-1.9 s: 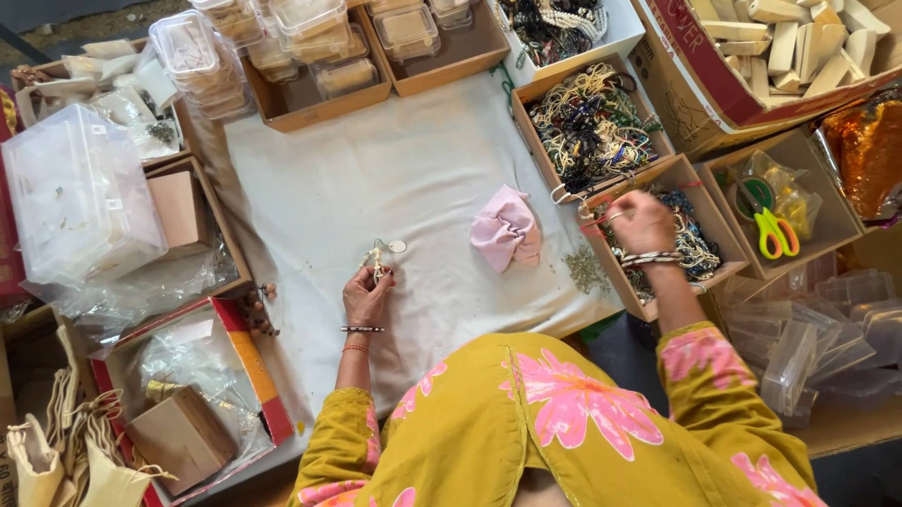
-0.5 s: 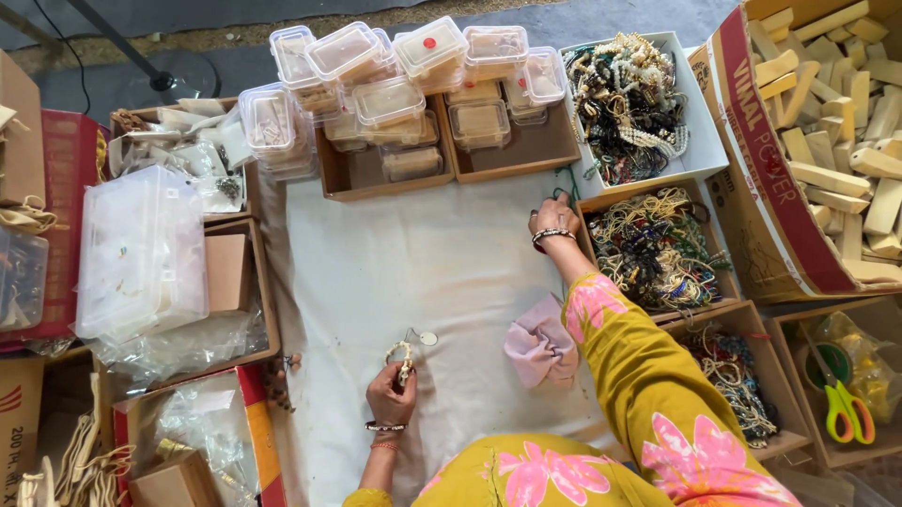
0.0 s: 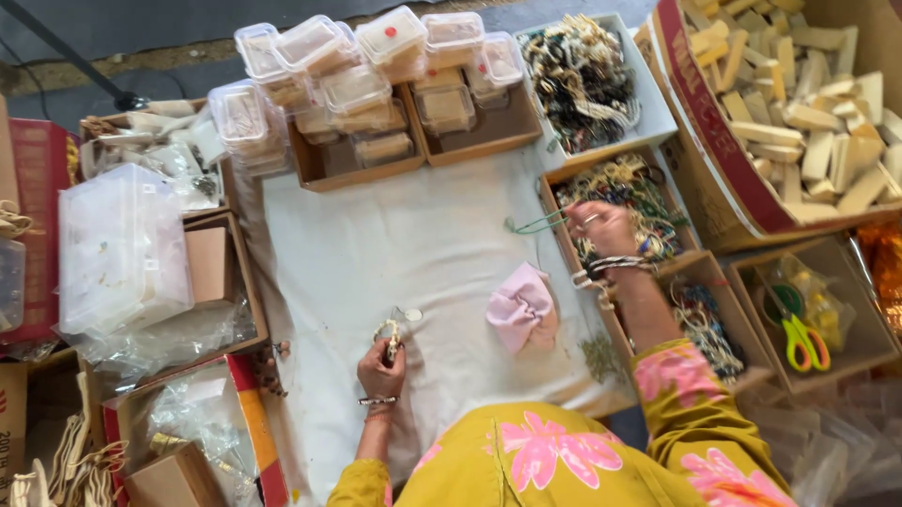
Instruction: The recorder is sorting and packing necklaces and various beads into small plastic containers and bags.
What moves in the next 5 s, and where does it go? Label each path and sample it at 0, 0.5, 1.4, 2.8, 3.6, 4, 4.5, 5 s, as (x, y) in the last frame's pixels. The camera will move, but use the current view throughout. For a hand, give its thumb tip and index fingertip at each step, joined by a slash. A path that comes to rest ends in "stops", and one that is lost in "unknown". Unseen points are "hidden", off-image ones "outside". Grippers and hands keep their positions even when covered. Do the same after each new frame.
cream bead necklace with round tag: (392, 335) (399, 339) (459, 363) (466, 372) (414, 324) stops
green bead string: (537, 223) (695, 309) hidden hidden hidden hidden hidden hidden
left hand: (400, 347)/(396, 345) (407, 352)/(402, 352) (462, 377)/(467, 373) (470, 391)/(467, 380) (424, 360)/(419, 339) (385, 375)/(370, 356) (188, 435)/(176, 413) (214, 444)/(187, 451)
right hand: (575, 208)/(570, 210) (709, 274)/(718, 265) (479, 386)/(470, 377) (472, 388)/(464, 367) (519, 349)/(517, 325) (513, 357)/(508, 326) stops

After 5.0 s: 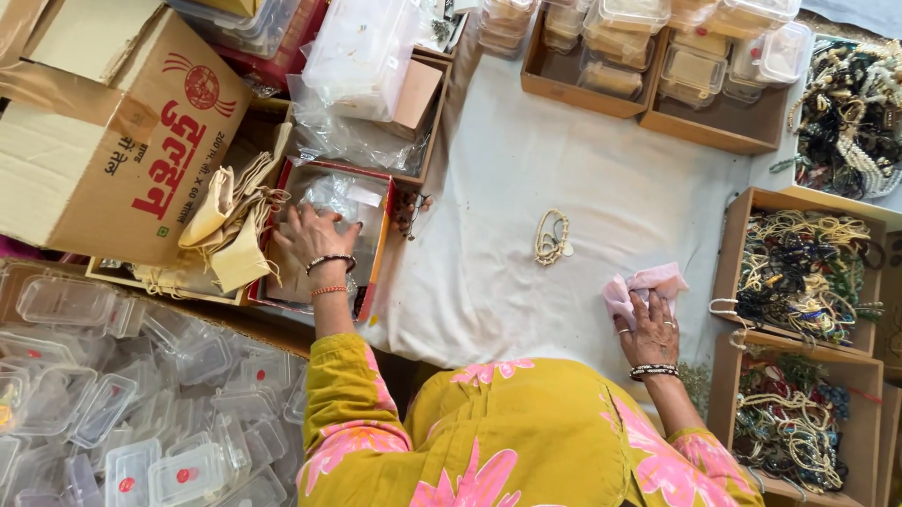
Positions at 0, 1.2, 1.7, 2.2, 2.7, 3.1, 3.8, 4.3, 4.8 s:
cream bead necklace with round tag: (551, 237) (551, 237) (551, 237) (551, 237) (551, 237) (551, 237) (551, 237) (539, 245) (581, 283)
small clear plastic bag: hidden hidden hidden (434, 192) (572, 289) (571, 286) (526, 269) (490, 263) (532, 271)
left hand: (355, 229)/(336, 221) (332, 221)/(328, 206) (320, 206)/(315, 199) (445, 197)/(445, 191) (569, 289)/(568, 289) (568, 295)/(569, 295) (522, 271)/(511, 271) (494, 266)/(495, 262) (526, 278)/(538, 268)
right hand: (617, 323)/(634, 293) (618, 324)/(633, 293) (618, 324)/(633, 293) (619, 308)/(635, 288) (576, 306)/(578, 296) (578, 302)/(575, 295) (542, 292)/(545, 285) (540, 275)/(533, 260) (583, 288)/(586, 281)

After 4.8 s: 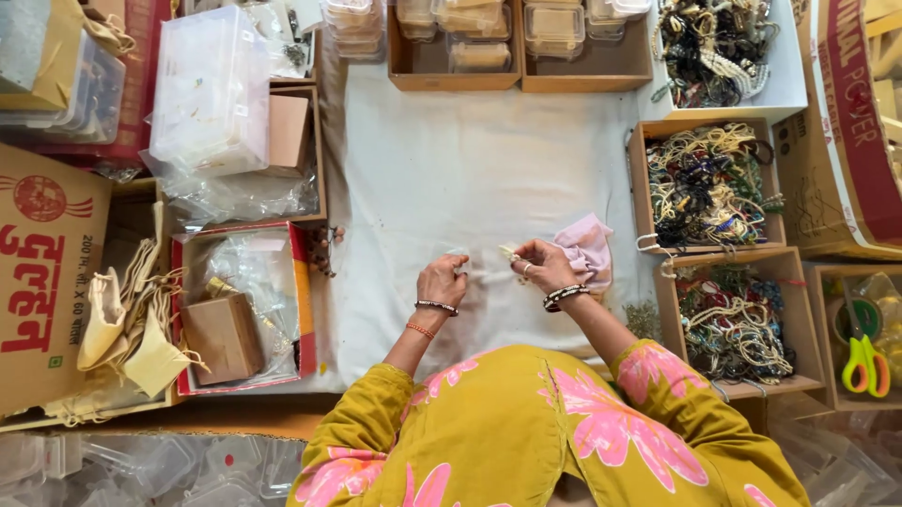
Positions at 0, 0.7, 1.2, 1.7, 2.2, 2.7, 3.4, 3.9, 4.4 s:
cream bead necklace with round tag: (513, 258) (493, 278) (507, 270) (494, 268) (514, 269) (484, 265) (489, 262) (517, 269) (489, 264)
small clear plastic bag: (462, 263) (484, 262) (504, 262) (487, 256) (503, 254) (482, 255) (486, 253) (510, 257) (485, 255)
left hand: (458, 272)/(467, 258) (476, 276)/(487, 249) (496, 276)/(503, 260) (478, 269)/(484, 247) (498, 276)/(506, 257) (475, 266)/(480, 245) (485, 270)/(489, 248) (505, 281)/(512, 262) (478, 270)/(487, 247)
right hand: (515, 263)/(516, 256) (492, 273)/(494, 258) (504, 268)/(516, 259) (494, 278)/(488, 267) (503, 273)/(517, 246) (497, 277)/(492, 269) (491, 281)/(489, 268) (510, 278)/(515, 245) (508, 268)/(503, 259)

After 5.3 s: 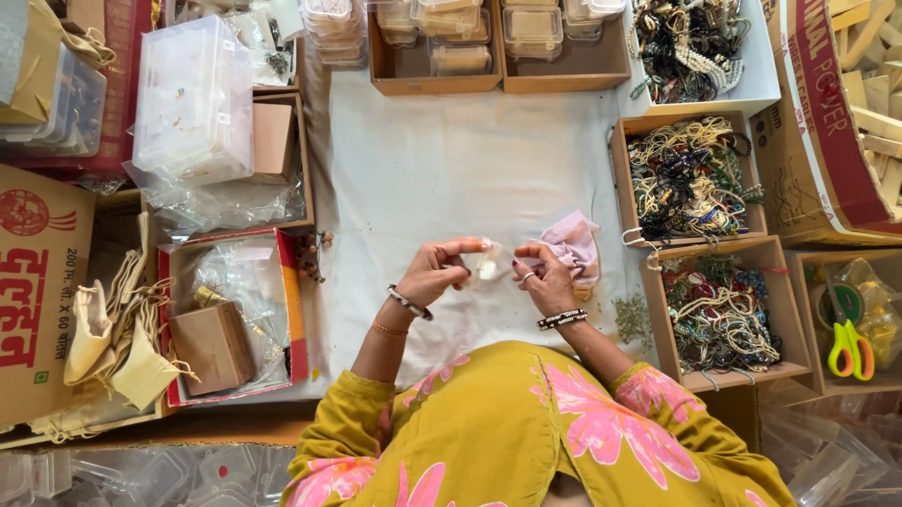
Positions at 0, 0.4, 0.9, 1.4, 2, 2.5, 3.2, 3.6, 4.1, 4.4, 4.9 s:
cream bead necklace with round tag: (485, 268) (486, 280) (488, 281) (494, 286) (462, 270) stops
cream cloth drawstring pouch: (86, 334) (86, 334) (86, 334) (86, 334) (86, 334) (86, 334) (86, 334) (86, 334) (86, 334) (100, 314) (18, 324)
left hand: (468, 276)/(491, 248) (460, 282)/(489, 259) (472, 278)/(485, 250) (460, 263)/(464, 231) (447, 264)/(419, 226) (487, 290)/(473, 251) (470, 302)/(434, 268) (418, 338)/(373, 320) (305, 330)/(295, 323) (98, 330)/(83, 330) outside
right hand: (517, 264)/(518, 255) (508, 269)/(500, 245) (498, 288)/(488, 281) (512, 274)/(496, 270) (531, 271)/(540, 237) (538, 291)/(543, 254) (545, 286)/(538, 250) (546, 277)/(538, 241) (546, 282)/(541, 247) (543, 276)/(550, 245) (546, 275)/(555, 248)

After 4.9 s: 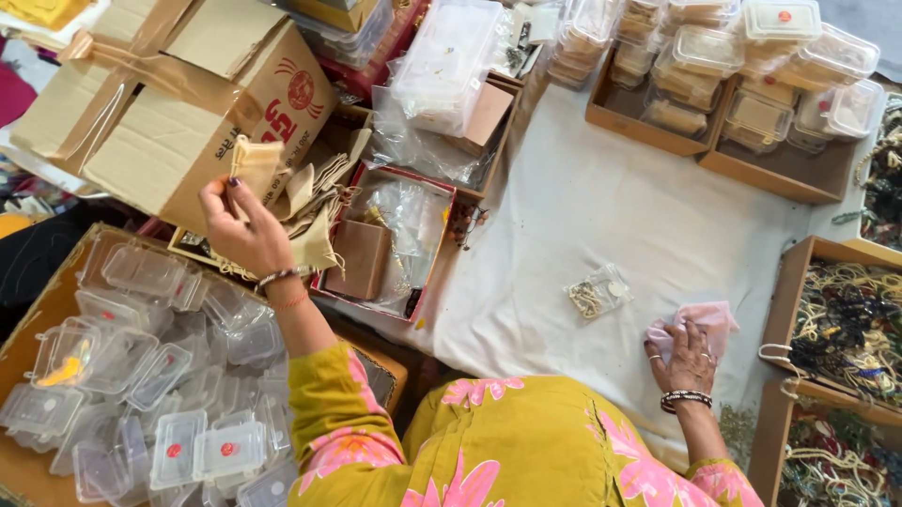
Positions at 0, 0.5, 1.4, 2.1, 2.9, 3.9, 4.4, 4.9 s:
cream bead necklace with round tag: (586, 297) (589, 293) (594, 287) (602, 292) (590, 307) (604, 314) hidden hidden
small clear plastic bag: (598, 293) (598, 293) (602, 283) (603, 292) (591, 307) (605, 314) (625, 303) (609, 306)
cream cloth drawstring pouch: (255, 169) (571, 291) (571, 292) (526, 280) (575, 283) (577, 282) (588, 291) (580, 278)
left hand: (233, 181)/(234, 178) (562, 264)/(567, 262) (557, 297)/(557, 299) (542, 298)/(552, 281) (582, 307)/(584, 285) (579, 320)/(597, 290) (597, 331)/(618, 302) (584, 311)/(590, 276)
right hand: (648, 347)/(669, 326) (633, 313)/(615, 304) (591, 318)/(587, 308) (597, 305)/(604, 291) (586, 320)/(572, 308) (593, 320)/(600, 307) (607, 305)/(625, 274) (599, 311)/(605, 303)

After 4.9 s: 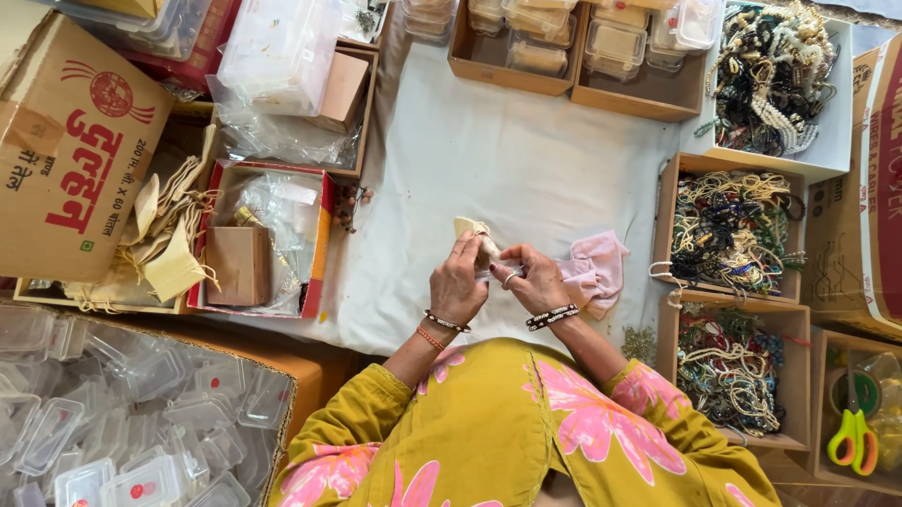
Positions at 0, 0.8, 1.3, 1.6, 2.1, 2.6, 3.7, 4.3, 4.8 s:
cream cloth drawstring pouch: (475, 239) (497, 251) (473, 268) (489, 296) (506, 278) (499, 271) (507, 294) (493, 272) (504, 266)
left hand: (480, 272)/(478, 236) (503, 285)/(514, 252) (446, 267)/(474, 239) (474, 281)/(504, 267) (498, 287)/(503, 262) (487, 272)/(495, 267) (495, 288)/(508, 262) (464, 259)/(479, 249) (474, 282)/(466, 245)
right hand: (495, 269)/(503, 259) (511, 263)/(514, 226) (528, 266)/(528, 242) (507, 306)/(495, 286) (525, 265)/(520, 249) (526, 282)/(524, 272) (525, 281)/(525, 278) (516, 279)/(509, 262) (516, 263)/(512, 245)

